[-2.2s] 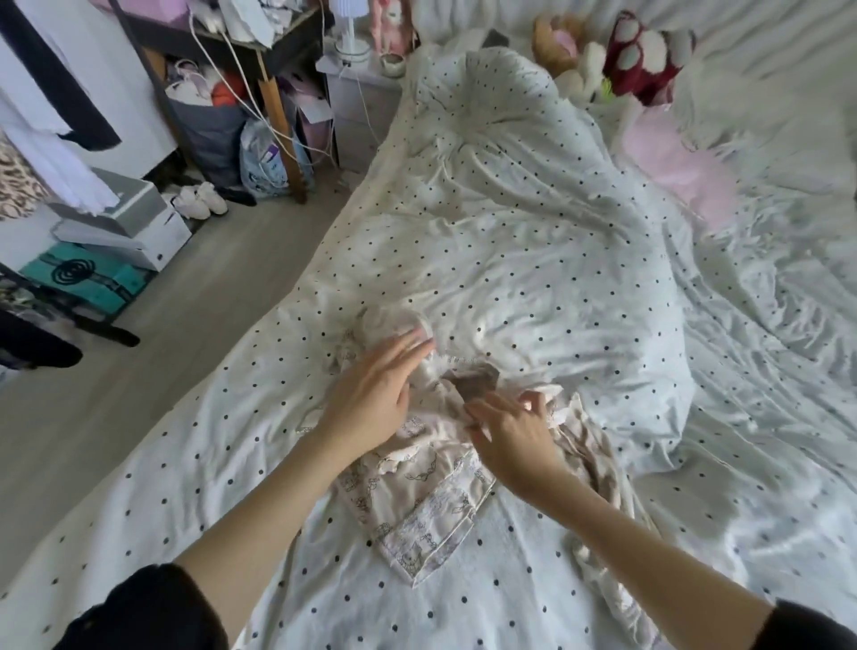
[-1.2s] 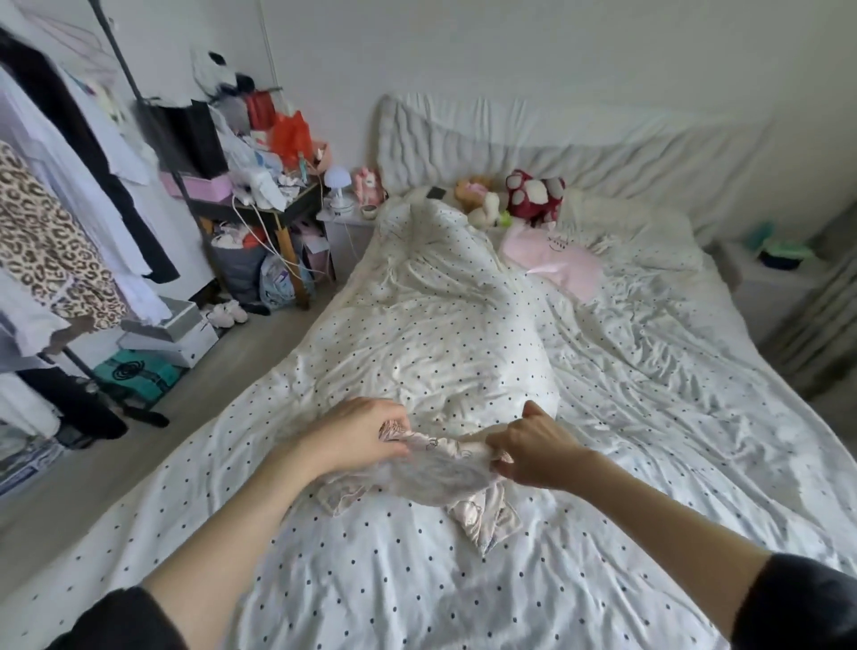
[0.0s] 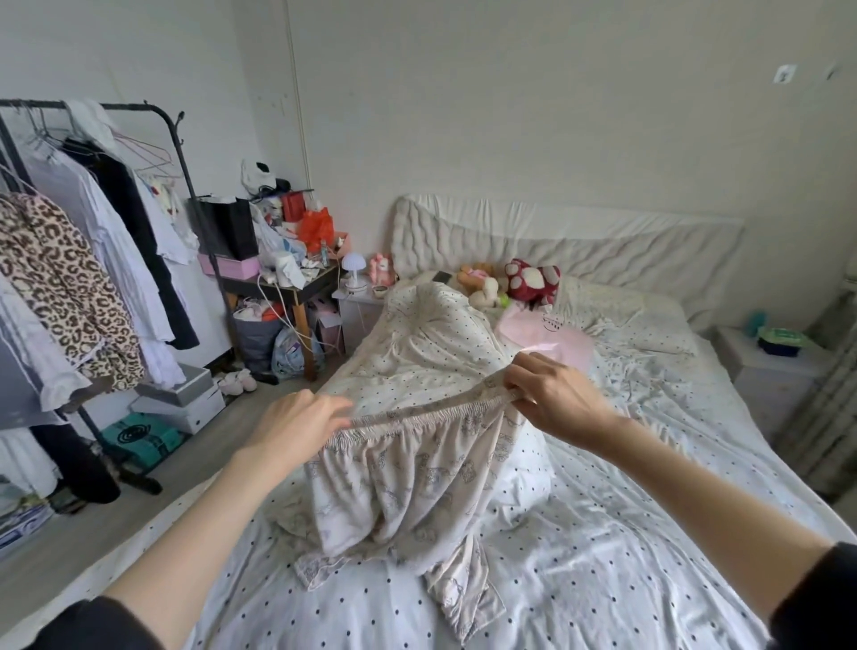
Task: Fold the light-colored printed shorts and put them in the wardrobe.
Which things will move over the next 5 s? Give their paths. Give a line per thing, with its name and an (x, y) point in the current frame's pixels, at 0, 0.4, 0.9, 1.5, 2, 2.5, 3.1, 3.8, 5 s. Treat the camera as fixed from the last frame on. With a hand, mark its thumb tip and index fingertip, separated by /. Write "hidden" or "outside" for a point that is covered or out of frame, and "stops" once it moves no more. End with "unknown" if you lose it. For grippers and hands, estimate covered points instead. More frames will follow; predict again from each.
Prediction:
light-colored printed pajama pants: (408, 482) (403, 488) (404, 480) (398, 422) (413, 413) (300, 335) (117, 183) (419, 400) outside
left hand: (354, 415)/(359, 388) (327, 412)/(322, 415) (323, 419)/(339, 438) (322, 315)/(306, 326) (324, 294)/(310, 299) (172, 188)/(167, 195) outside (385, 388)/(365, 403) outside
right hand: (511, 394)/(511, 390) (513, 412)/(512, 398) (499, 375)/(505, 374) (514, 309)/(514, 301) (525, 279)/(530, 285) (376, 200)/(370, 209) outside (523, 297)/(510, 315) outside

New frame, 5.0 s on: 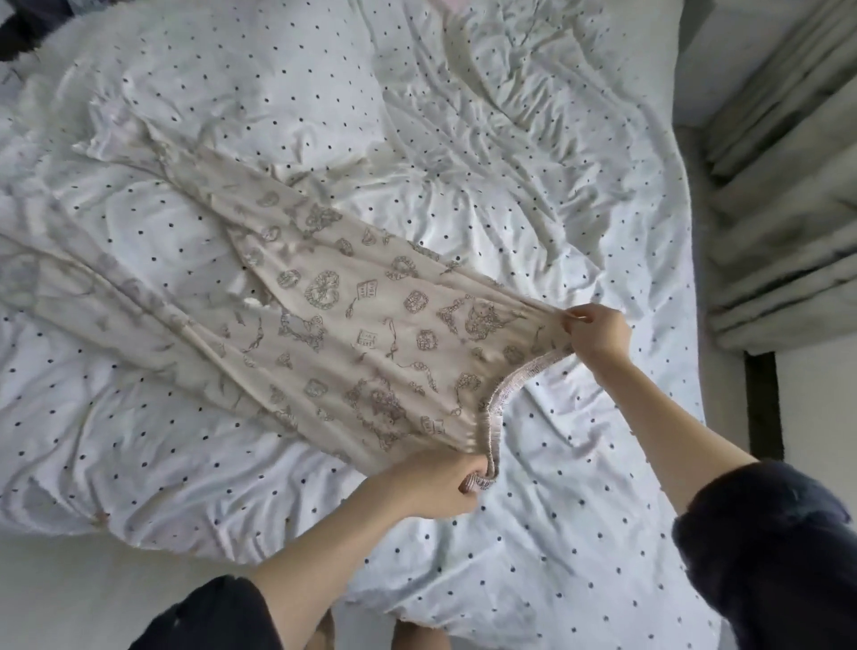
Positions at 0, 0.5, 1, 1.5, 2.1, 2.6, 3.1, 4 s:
light-colored printed pajama pants: (341, 328) (299, 332) (282, 318) (258, 327) (159, 331) (27, 324) (0, 277) (173, 266)
left hand: (471, 486)/(469, 484) (332, 434)/(370, 411) (162, 349)/(200, 335) outside/(18, 338) outside outside outside (132, 159)/(155, 154)
right hand: (573, 323)/(563, 310) (463, 369)/(467, 322) (219, 396)/(243, 361) (198, 414)/(215, 410) outside/(21, 308) outside outside (194, 193)/(207, 180)

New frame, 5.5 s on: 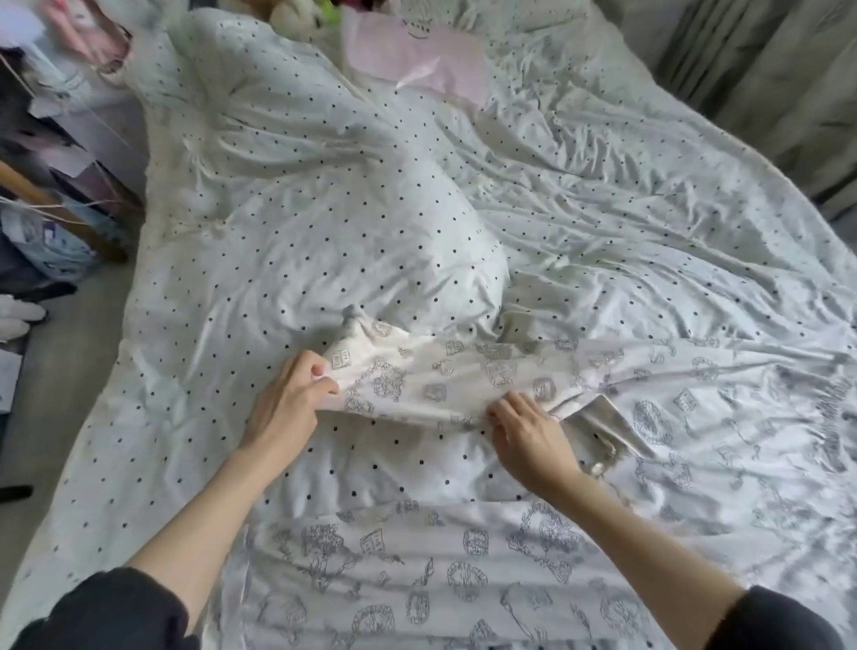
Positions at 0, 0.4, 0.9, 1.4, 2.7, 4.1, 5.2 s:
light-colored printed pajama pants: (616, 469) (544, 490) (456, 437) (465, 435) (434, 455) (600, 488) (649, 414)
left hand: (293, 407)/(328, 391) (276, 425)/(295, 416) (241, 400)/(237, 410) (273, 387)/(276, 397) (251, 448)/(252, 453) (696, 626)/(711, 585) (625, 329)/(618, 331)
right hand: (501, 425)/(495, 418) (435, 390)/(435, 393) (321, 410)/(327, 374) (323, 410)/(326, 377) (288, 371)/(289, 336) outside/(843, 556) (814, 346)/(797, 348)

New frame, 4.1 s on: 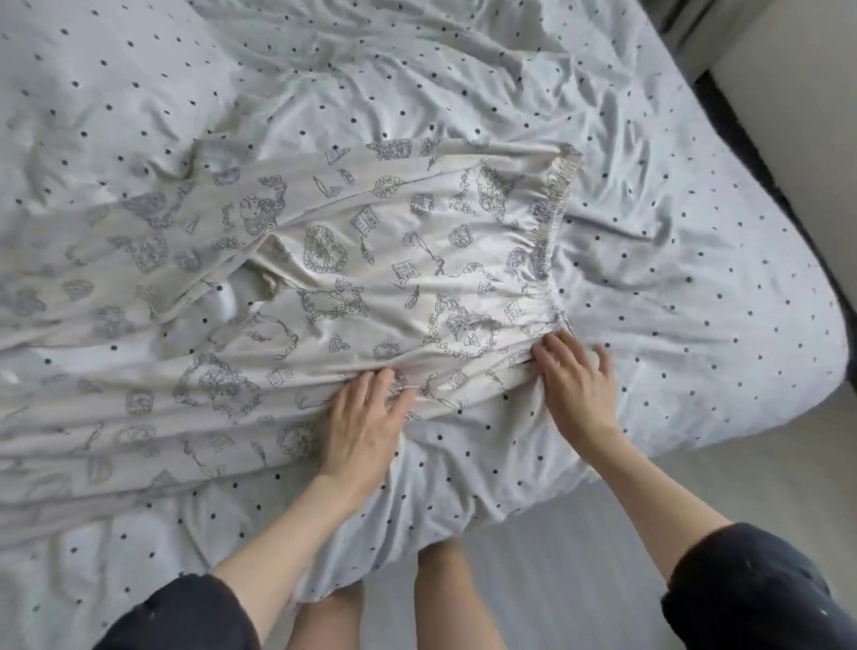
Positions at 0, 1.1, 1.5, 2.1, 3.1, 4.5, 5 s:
light-colored printed pajama pants: (281, 328) (345, 243) (304, 250) (238, 277) (133, 281) (114, 264) (90, 270)
left hand: (377, 442)/(397, 404) (296, 138)/(300, 144) (266, 187)/(259, 171) (104, 381)/(95, 361) outside outside outside
right hand: (558, 387)/(546, 360) (536, 136)/(530, 145) (476, 162)/(478, 120) (182, 285)/(146, 256) (53, 287)/(58, 289) outside outside

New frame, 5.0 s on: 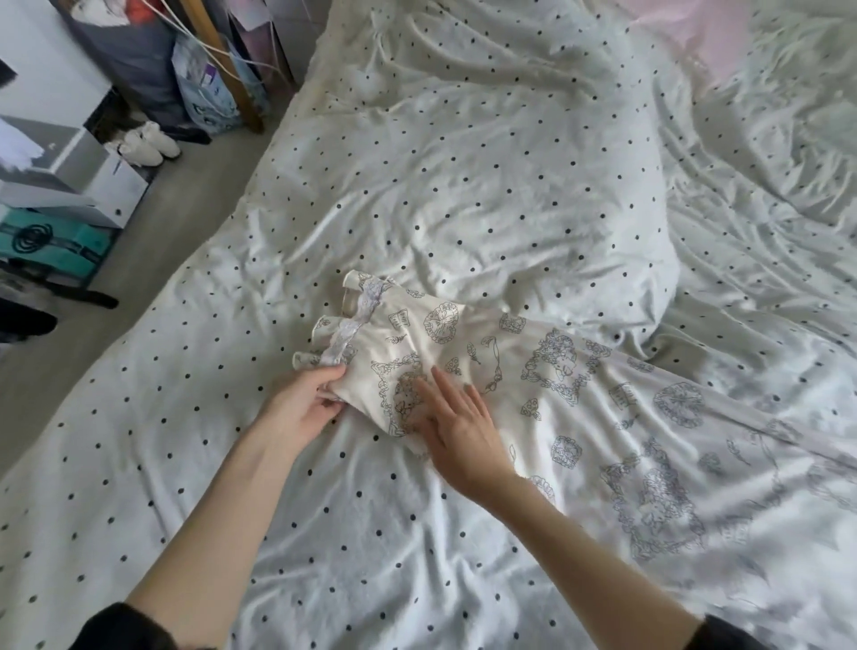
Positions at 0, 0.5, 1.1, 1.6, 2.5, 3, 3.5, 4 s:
light-colored printed pajama pants: (589, 436) (743, 506) (703, 499) outside outside outside outside outside
left hand: (348, 371)/(343, 360) (561, 491)/(590, 452) (470, 412)/(463, 406) (729, 498)/(736, 425) (654, 471)/(660, 453) outside (843, 547)/(828, 530) outside
right hand: (416, 408)/(412, 371) (643, 410)/(615, 404) (529, 454)/(534, 406) (772, 499)/(747, 464) (762, 547)/(736, 508) outside outside outside

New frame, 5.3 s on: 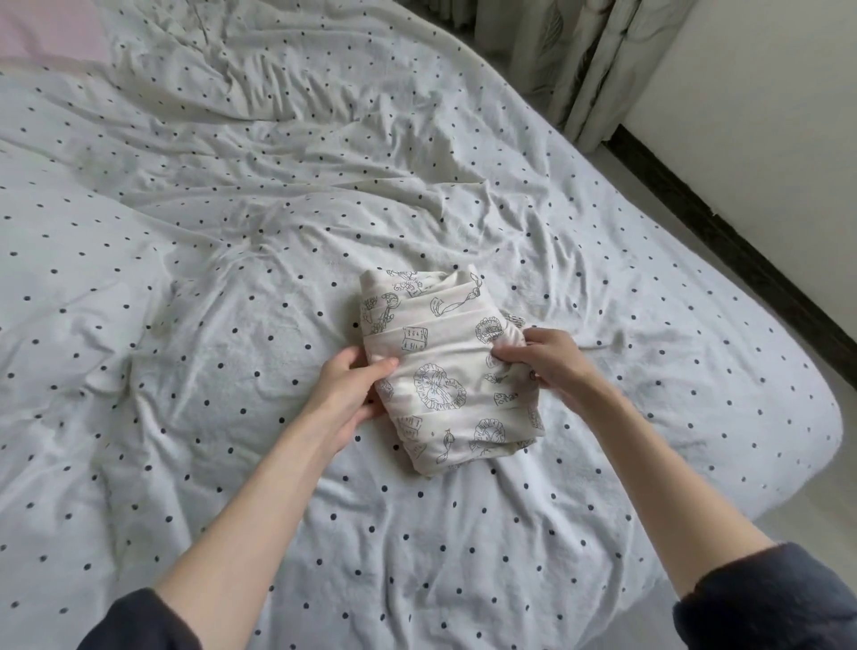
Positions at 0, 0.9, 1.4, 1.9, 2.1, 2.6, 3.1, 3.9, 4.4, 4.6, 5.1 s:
light-colored printed pajama pants: (449, 371) outside hidden hidden hidden hidden hidden hidden hidden hidden hidden
left hand: (397, 363)/(393, 348) outside unknown

